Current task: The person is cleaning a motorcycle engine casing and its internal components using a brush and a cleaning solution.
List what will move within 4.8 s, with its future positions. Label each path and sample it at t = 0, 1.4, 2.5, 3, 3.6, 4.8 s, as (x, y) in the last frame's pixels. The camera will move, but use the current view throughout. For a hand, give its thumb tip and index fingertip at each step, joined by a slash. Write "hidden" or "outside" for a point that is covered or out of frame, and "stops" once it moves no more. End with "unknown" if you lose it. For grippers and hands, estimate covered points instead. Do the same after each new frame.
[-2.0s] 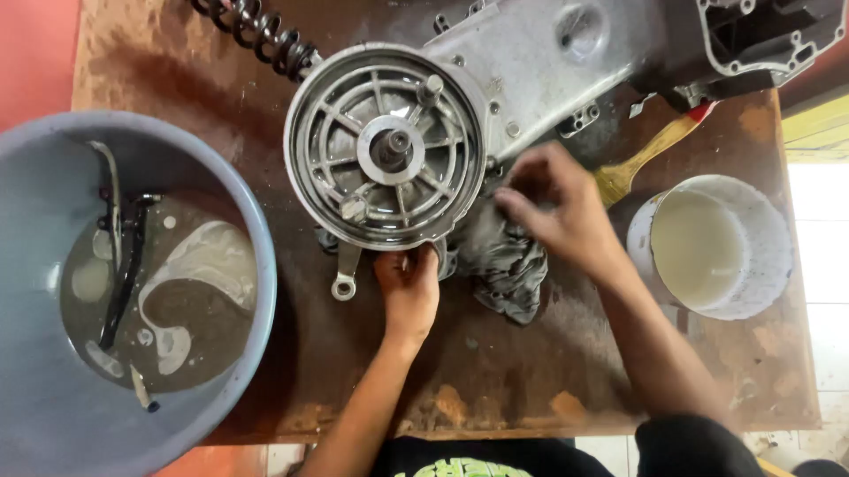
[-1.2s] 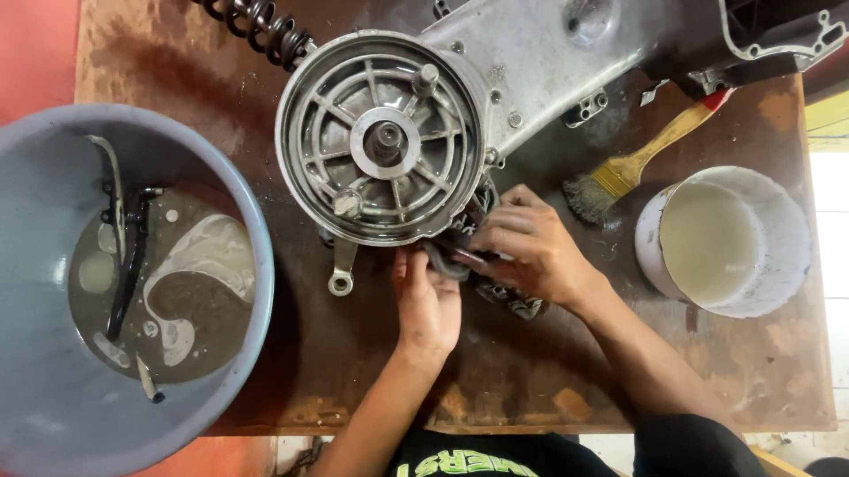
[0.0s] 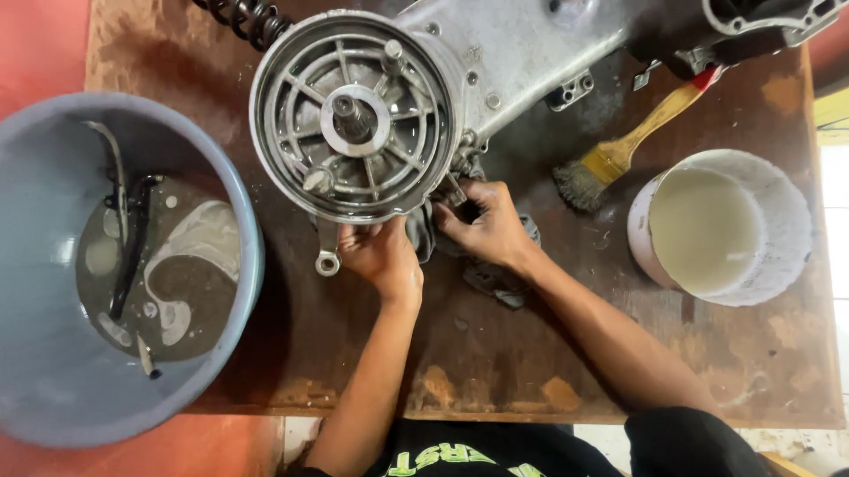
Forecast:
folded dark sandpaper piece: (455, 192) (443, 193) (433, 210) (429, 207) (439, 214) hidden
grey cloth rag: (488, 262) (463, 256) (486, 246) (487, 247) (490, 250) (499, 243)
left hand: (399, 201)/(375, 197) (376, 241)/(353, 211) (399, 215)/(383, 204) (372, 209)/(349, 207) (384, 206)/(368, 197) (392, 230)/(385, 211)
right hand: (439, 211)/(444, 204) (427, 195)/(430, 210) (418, 209)/(422, 229) (406, 199)/(413, 216) (410, 200)/(398, 215) (423, 204)/(421, 191)

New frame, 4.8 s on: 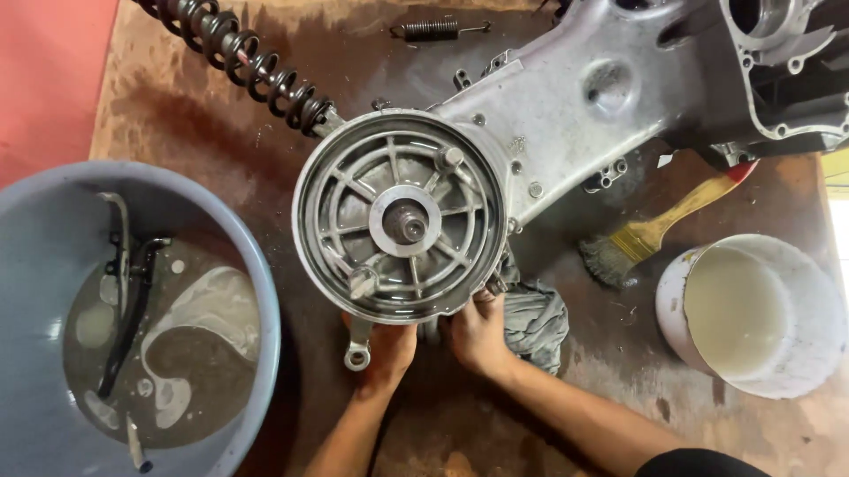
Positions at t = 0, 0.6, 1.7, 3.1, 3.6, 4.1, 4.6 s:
folded dark sandpaper piece: hidden (467, 300) (569, 240) (545, 246) (657, 233) (731, 317) (724, 309)
grey cloth rag: (531, 321) (522, 311) (524, 320) (524, 329) (519, 322) stops
left hand: (418, 303)/(411, 284) (412, 300)/(402, 281) (464, 279)/(439, 268) (462, 306)/(458, 291) (453, 308)/(446, 294) (442, 297)/(433, 318) (440, 302)/(434, 306)
right hand: (454, 281)/(453, 269) (435, 295)/(430, 279) (575, 260)/(586, 241) (531, 253)/(531, 240) (661, 238)/(660, 223) (732, 292)/(745, 291) (728, 322)/(716, 298)

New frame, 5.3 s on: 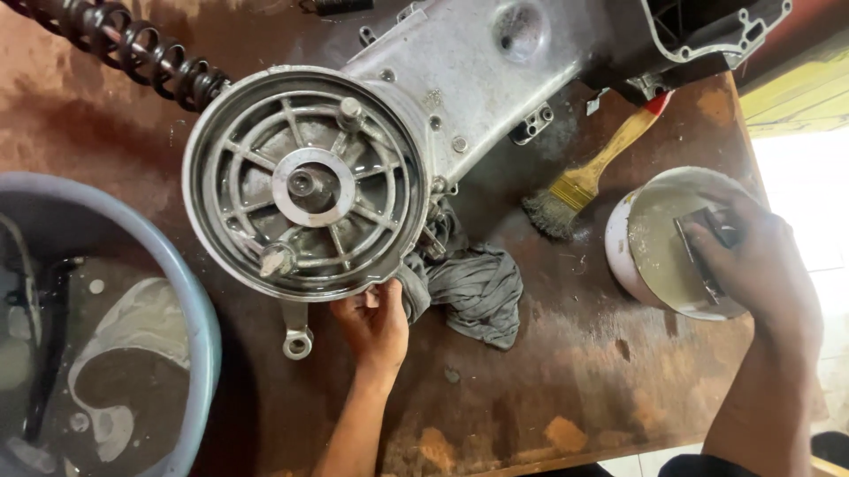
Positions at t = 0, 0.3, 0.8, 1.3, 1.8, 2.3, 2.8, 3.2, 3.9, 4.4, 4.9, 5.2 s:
folded dark sandpaper piece: (703, 246) (756, 206) (724, 220) (455, 192) (451, 172) (464, 118) (422, 127) (383, 19) (467, 123) (448, 156) (451, 167) (450, 173)
left hand: (393, 274)/(391, 279) (392, 279)/(392, 277) (395, 279)/(395, 279) (406, 282)/(399, 275) (403, 284)/(400, 272) (400, 282)/(397, 277) (398, 283)/(390, 265) (396, 279)/(391, 258) (408, 280)/(398, 262) (399, 272)/(390, 260) (399, 276)/(382, 256) (400, 279)/(363, 252)
right hand: (691, 226)/(706, 186) (742, 199)/(741, 195) (713, 234)/(719, 243) (481, 204)/(482, 176) (462, 200)/(435, 159) (479, 185)/(457, 112) (450, 204)/(410, 134) (412, 69)/(382, 2) (491, 183)/(467, 115) (471, 213)/(442, 159) (488, 201)/(458, 159) (457, 196)/(445, 168)

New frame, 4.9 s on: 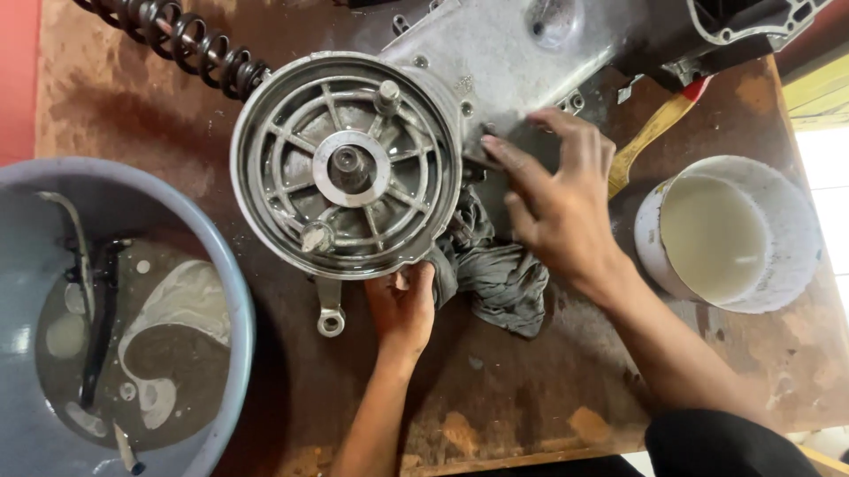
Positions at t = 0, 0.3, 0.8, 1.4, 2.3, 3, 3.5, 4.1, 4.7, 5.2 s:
folded dark sandpaper piece: (483, 152) (482, 158) (483, 168) (483, 203) (473, 195) (608, 67) (594, 88) (594, 92) (584, 100) (574, 87)
left hand: (426, 263)/(410, 243) (427, 266)/(391, 238) (426, 268)/(387, 239) (425, 265)/(400, 238) (417, 262)/(397, 240) (412, 261)/(387, 241) (410, 260)/(388, 251) (413, 262)/(389, 247) (411, 261)/(387, 238) (410, 258)/(378, 238)
right hand: (519, 187)/(490, 144) (488, 181)/(477, 153) (496, 186)/(484, 162) (484, 223)/(472, 195) (469, 204)/(465, 183) (604, 118)/(603, 76) (573, 105)/(581, 88) (578, 99)/(588, 101) (567, 108)/(576, 114) (560, 116)/(576, 93)

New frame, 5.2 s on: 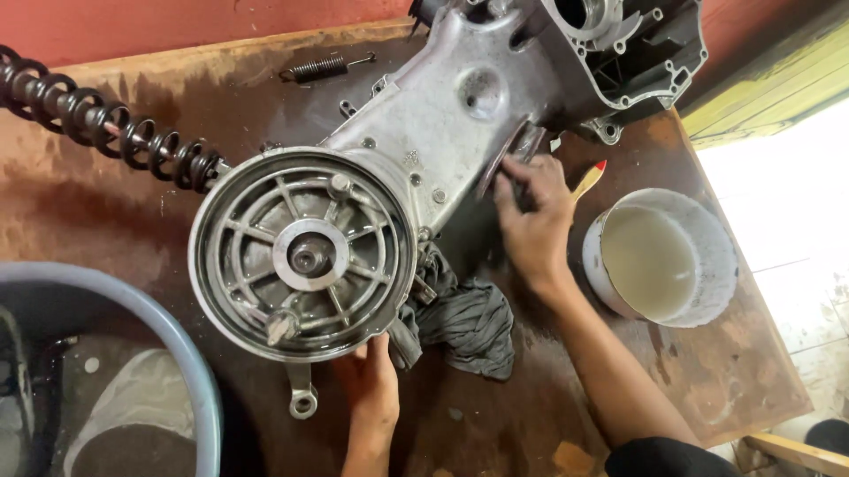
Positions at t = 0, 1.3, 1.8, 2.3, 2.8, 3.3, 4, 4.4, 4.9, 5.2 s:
folded dark sandpaper piece: (507, 156) (514, 165) (511, 168) (508, 166) (517, 150) (513, 154) (514, 162) (517, 150) (521, 167) (520, 159)
right hand: (499, 181)/(509, 162) (515, 167)/(516, 160) (511, 154)/(506, 174) (512, 162)/(503, 175) (519, 143)/(505, 159) (518, 153)/(510, 166) (514, 159)/(504, 175) (515, 147)/(506, 169) (508, 182)/(504, 179) (524, 187)/(523, 173)

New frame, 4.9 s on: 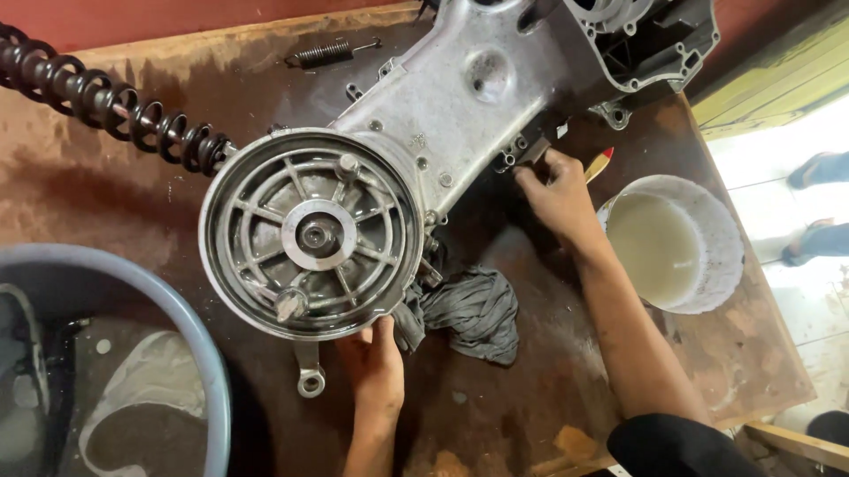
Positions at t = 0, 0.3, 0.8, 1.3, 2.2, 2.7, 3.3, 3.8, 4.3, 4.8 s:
folded dark sandpaper piece: (533, 154) (532, 145) (529, 149) (521, 152) (526, 152) (520, 157) (518, 157) (521, 158) (502, 176) (498, 175)
left hand: (386, 311)/(368, 294) (384, 313)/(352, 295) (383, 309)/(354, 295) (386, 303)/(364, 288) (383, 300)/(348, 287) (380, 300)/(356, 280) (402, 308)/(394, 316) (424, 318)/(423, 307) (413, 323)/(411, 302) (420, 320)/(417, 308)
right hand: (520, 169)/(516, 166) (536, 173)/(535, 160) (527, 158)/(528, 146) (526, 148)/(531, 138) (534, 139)/(528, 142) (532, 146)/(526, 146) (529, 150)/(519, 150) (531, 155)/(535, 153) (498, 197)/(515, 172) (513, 188)/(535, 183)

